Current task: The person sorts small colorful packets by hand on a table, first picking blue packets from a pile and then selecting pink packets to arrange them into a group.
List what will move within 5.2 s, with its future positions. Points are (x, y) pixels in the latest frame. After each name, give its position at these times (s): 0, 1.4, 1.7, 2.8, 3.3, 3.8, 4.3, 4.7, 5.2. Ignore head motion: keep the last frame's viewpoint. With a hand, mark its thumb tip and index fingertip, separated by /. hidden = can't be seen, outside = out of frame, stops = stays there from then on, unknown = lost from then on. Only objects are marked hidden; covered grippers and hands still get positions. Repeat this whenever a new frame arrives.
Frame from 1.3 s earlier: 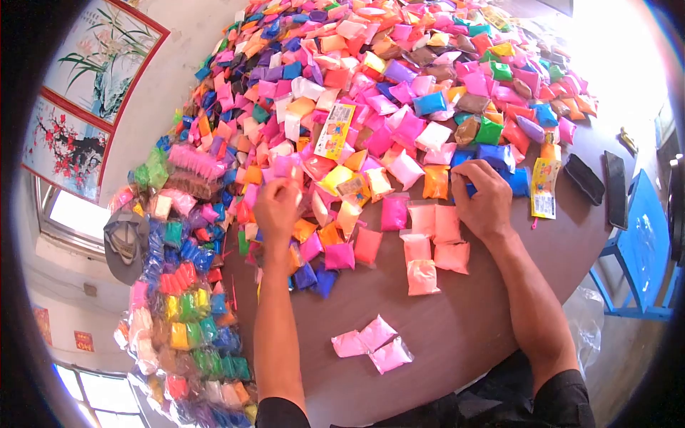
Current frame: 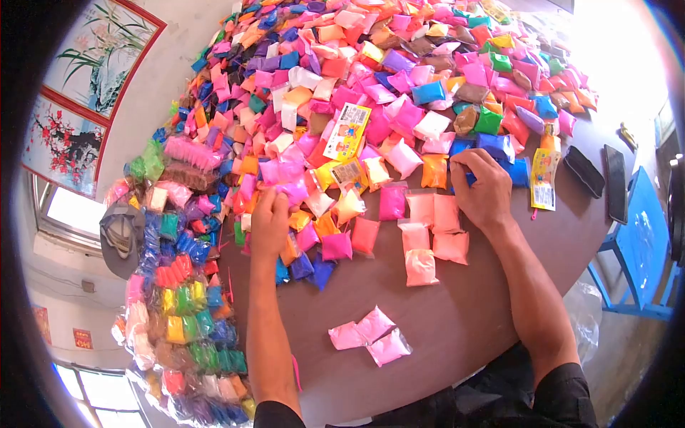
bright pink packet: hidden hidden (357, 163) (356, 312) (347, 295) (382, 240) (382, 240) (382, 240) (388, 237)
bright pink packet: hidden hidden hidden (327, 188) (327, 188) (327, 188) (334, 188) (368, 232) (380, 242)
yellow printed label: (347, 173) (298, 152) (262, 294) stops
left hand: (285, 194)/(288, 197) (298, 161)/(278, 147) (363, 172)/(349, 160) (340, 318)/(342, 312) (328, 303)/(331, 297) (354, 269)/(347, 252) (325, 197)/(327, 178) (377, 251)/(363, 230) (392, 251)/(382, 227)

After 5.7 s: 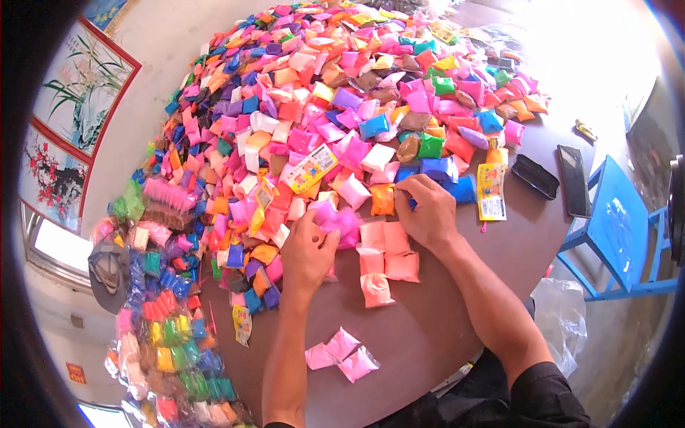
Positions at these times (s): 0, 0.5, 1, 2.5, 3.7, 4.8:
light pink packet: (352, 192) (360, 193) (370, 195) (329, 383) stops
left hand: (335, 231)/(314, 212) (386, 187)/(374, 178) (352, 191)/(355, 199) (311, 383)/(301, 373) (311, 378)/(301, 358) (305, 379)/(298, 359)
right hand: (400, 192)/(400, 188) (408, 185)/(408, 180) (409, 183)/(411, 181) (424, 258)/(422, 252) (360, 181)/(359, 161) (345, 238)/(332, 217)

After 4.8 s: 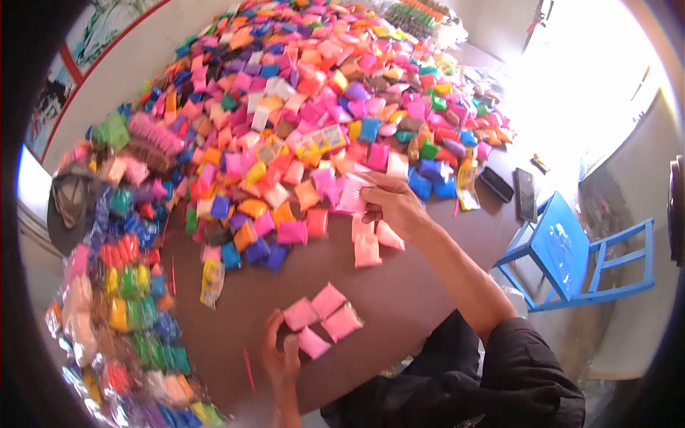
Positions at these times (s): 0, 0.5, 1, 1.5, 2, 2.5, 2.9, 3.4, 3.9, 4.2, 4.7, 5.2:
light pink packet: (351, 196) (354, 315) (322, 328) stops
light pink packet: hidden hidden hidden hidden hidden hidden hidden (384, 206) (352, 306) (335, 311) stops
left hand: (293, 335)/(281, 317) (277, 332)/(276, 317) (279, 332)/(279, 318) (284, 334)/(279, 320) (290, 331)/(286, 316) (290, 331)/(285, 316) (289, 331)/(286, 316) (284, 332)/(282, 320) (283, 330)/(283, 319) (282, 328)/(282, 318) (281, 331)/(280, 320) (251, 323)/(262, 308)
right hand: (361, 191)/(349, 174) (359, 318)/(348, 305) (342, 319)/(339, 299) (437, 223)/(437, 214) (424, 197)/(425, 184) (394, 159)/(393, 154) (390, 125)/(392, 118) (400, 196)/(396, 196) (359, 298)/(357, 291) (346, 303)/(339, 286) (427, 258)/(424, 250) (420, 191)/(426, 201)

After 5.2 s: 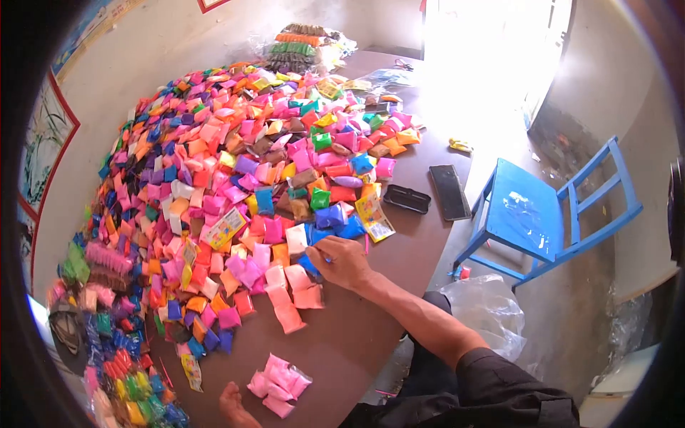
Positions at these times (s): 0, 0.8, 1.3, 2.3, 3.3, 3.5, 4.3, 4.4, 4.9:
light pink packet: hidden hidden hidden hidden (239, 193) (239, 227) (261, 389) stops
left hand: (224, 399)/(232, 384) (238, 238)/(229, 230) (234, 191)/(228, 183) (238, 208)/(232, 200) (234, 189)/(232, 177) (232, 225)/(229, 212) (260, 397)/(254, 383) (260, 390)/(253, 375) (251, 296)/(237, 280)
right hand: (312, 250)/(323, 255) (285, 229)/(297, 235) (284, 229)/(296, 235) (285, 229)/(296, 234) (286, 228)/(298, 234) (286, 228)/(297, 234) (285, 228)/(296, 233) (284, 227)/(297, 234) (288, 220)/(300, 229)

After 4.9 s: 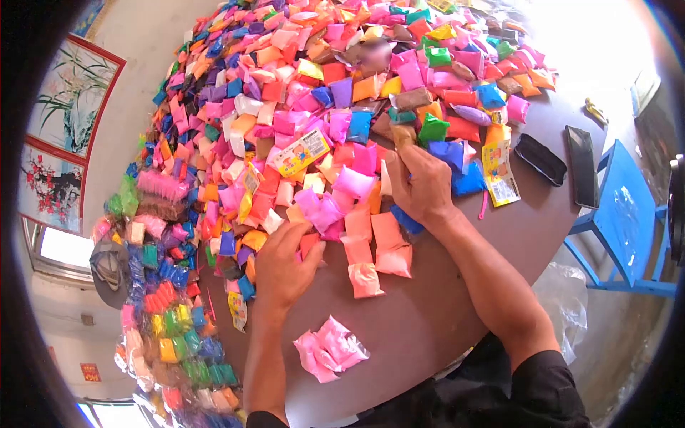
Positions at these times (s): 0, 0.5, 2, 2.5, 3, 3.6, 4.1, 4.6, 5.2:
bright pink packet: hidden hidden (251, 264) (315, 226) (331, 241) (350, 207) (329, 159) hidden hidden
left hand: (320, 247)/(305, 224) (343, 212)/(327, 180) (249, 287)/(246, 285) (316, 246)/(302, 236) (328, 261)/(316, 232) (353, 218)/(344, 195) (338, 165)/(324, 154) (306, 168)/(301, 164) (323, 186)/(310, 167)

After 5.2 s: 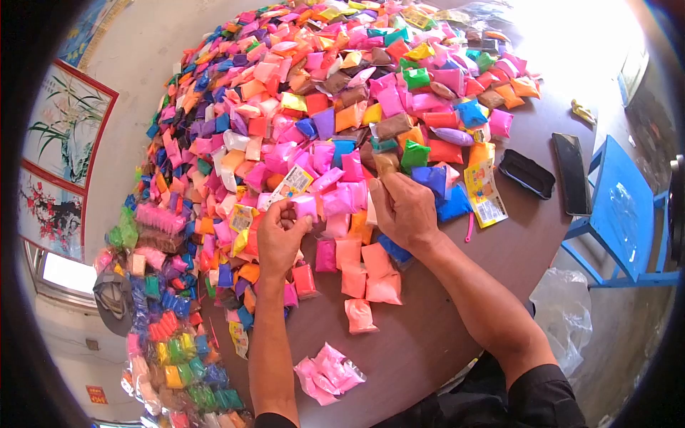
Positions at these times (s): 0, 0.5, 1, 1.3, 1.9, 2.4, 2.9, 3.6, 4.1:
light pink packet: (337, 225) (337, 225) (321, 222) (289, 237) (279, 339) (299, 349) (305, 344) stops
left hand: (311, 219)/(297, 201) (330, 224)/(317, 216) (325, 228)/(311, 220) (288, 246)/(277, 233) (284, 347)/(269, 330) (299, 355)/(289, 332) (302, 345)/(296, 330) (271, 247)/(242, 230) (232, 247)/(223, 243)

